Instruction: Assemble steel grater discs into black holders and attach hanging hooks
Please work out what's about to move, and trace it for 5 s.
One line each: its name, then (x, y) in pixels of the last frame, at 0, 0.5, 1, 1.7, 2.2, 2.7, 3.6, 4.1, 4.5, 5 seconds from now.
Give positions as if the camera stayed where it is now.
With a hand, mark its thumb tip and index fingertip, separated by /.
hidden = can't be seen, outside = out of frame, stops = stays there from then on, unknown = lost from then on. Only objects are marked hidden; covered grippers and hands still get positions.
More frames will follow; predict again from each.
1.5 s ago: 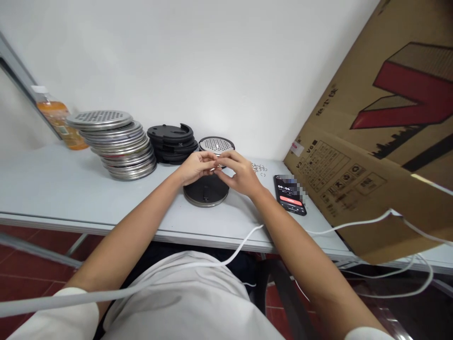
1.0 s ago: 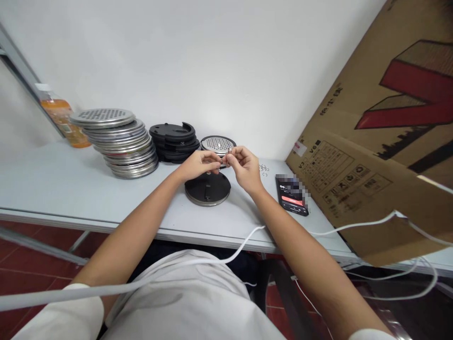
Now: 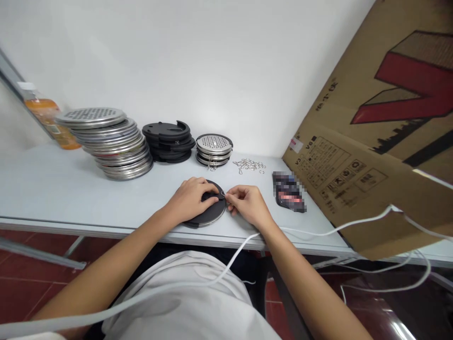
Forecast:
small metal hanging hook: (224, 195) (225, 196) (226, 195) (226, 198) (226, 200) (233, 198) (234, 200) (232, 200) stops
right hand: (225, 195)/(226, 200) (227, 198)/(225, 204) (229, 198)/(230, 210) (226, 200)/(229, 213) (227, 202)/(231, 216) (247, 191)/(244, 191) (240, 203)/(234, 192) (234, 204)/(233, 206) (238, 198)/(236, 198) (239, 198)/(233, 196)

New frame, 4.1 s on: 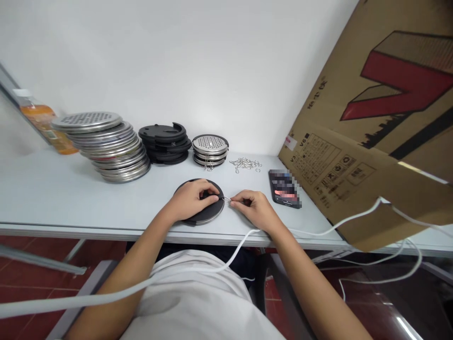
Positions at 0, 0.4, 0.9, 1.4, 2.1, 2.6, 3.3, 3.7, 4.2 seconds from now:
black holder with steel grater disc: (199, 201) (198, 202) (198, 201) (197, 203) (208, 207) (197, 200) (213, 138) stops
small metal hanging hook: (228, 199) (229, 196) (228, 196) (225, 199) (243, 199) (229, 192) hidden hidden hidden
left hand: (218, 198)/(220, 196) (218, 197)/(220, 195) (218, 197)/(221, 197) (206, 238)/(212, 195) (197, 216)/(198, 197) (214, 174)/(211, 172) (209, 148)/(209, 139) stops
right hand: (231, 203)/(230, 204) (234, 196)/(232, 197) (235, 196)/(229, 195) (227, 204)/(224, 200) (241, 188)/(240, 195) (240, 185)/(230, 188) (228, 137)/(227, 140) (220, 139)/(223, 144) (220, 138)/(223, 145)

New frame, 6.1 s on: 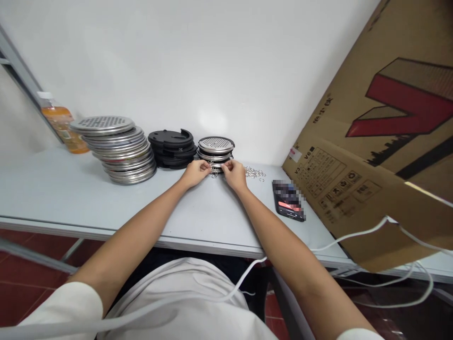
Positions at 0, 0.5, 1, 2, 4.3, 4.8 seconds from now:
left hand: (212, 170)/(210, 170) (217, 149)/(214, 139) (231, 153)/(217, 135) (226, 160)/(224, 145) unknown
right hand: (223, 166)/(224, 168) (224, 166)/(226, 168) (225, 163)/(226, 160) (224, 164)/(229, 159) (229, 145)/(230, 148) (227, 145)/(227, 148)

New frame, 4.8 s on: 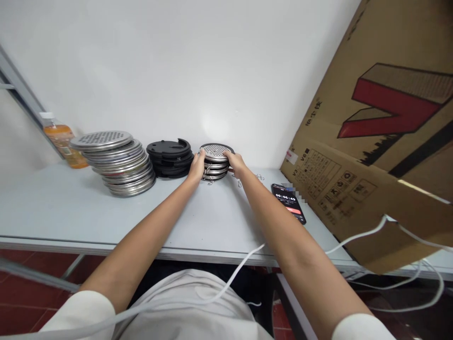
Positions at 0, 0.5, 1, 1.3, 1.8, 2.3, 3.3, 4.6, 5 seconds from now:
perforated steel lid with rim: (102, 140) (102, 140) (102, 140) (102, 140) (102, 140) (102, 140) (102, 140) (106, 137) (107, 129)
right hand: (223, 152)/(223, 154) (223, 149)/(224, 153) (225, 151)/(225, 153) (222, 148)/(222, 151) (222, 147)/(222, 151) (224, 147)/(222, 151) (235, 143)/(241, 142) (241, 176)/(243, 177) (244, 173)/(244, 173)

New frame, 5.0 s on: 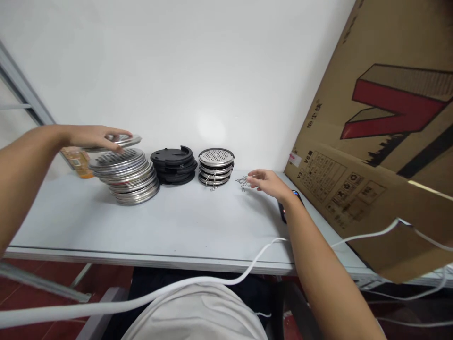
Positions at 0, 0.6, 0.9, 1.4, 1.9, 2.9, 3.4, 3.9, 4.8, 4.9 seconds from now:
perforated steel lid with rim: (113, 142) (212, 220) (206, 219) (201, 215) (200, 214) (213, 192) (247, 177) stops
thin perforated grater plate: hidden hidden hidden hidden hidden (203, 218) (203, 218) (206, 219) (174, 198) (171, 200)
round steel base tray: (113, 146) (212, 225) (206, 224) (201, 221) (199, 220) (204, 220) stops
left hand: (129, 147)/(130, 133) (204, 249)/(228, 212) (207, 249)/(215, 205) (201, 242)/(199, 196) (201, 239)/(191, 190) (203, 241)/(187, 189) (196, 236)/(197, 204) (208, 233)/(215, 211) (177, 207)/(181, 183) (174, 210)/(180, 186)
right hand: (246, 179)/(247, 179) (223, 208)/(217, 190) (213, 250)/(207, 182) (205, 246)/(202, 187) (204, 244)/(203, 186) (223, 209)/(215, 178) (274, 161)/(240, 167) (266, 165)/(236, 167) (271, 166)/(239, 164) (271, 164)/(239, 165)

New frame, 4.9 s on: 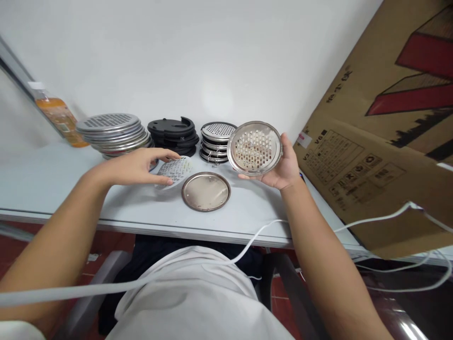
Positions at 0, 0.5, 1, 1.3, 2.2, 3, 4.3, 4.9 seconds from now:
perforated steel lid with rim: (255, 149) (252, 153) (261, 151) (257, 154) (155, 183) (151, 183) stops
thin perforated grater plate: (171, 170) (162, 180) (173, 180) (167, 181) (137, 160) (211, 185) (210, 192) (209, 193)
left hand: (173, 182)/(179, 159) (164, 189)/(171, 166) (176, 191)/(182, 163) (171, 190)/(177, 165) (139, 171)/(141, 151) (210, 197)/(222, 176) (202, 201)/(210, 183) (205, 192)/(211, 190)
right hand: (285, 137)/(245, 139) (280, 140)/(243, 141) (290, 132)/(253, 143) (264, 153)/(254, 154) (163, 187)/(166, 169) (221, 183)/(214, 170) (220, 194)/(215, 181) (221, 195)/(214, 184)

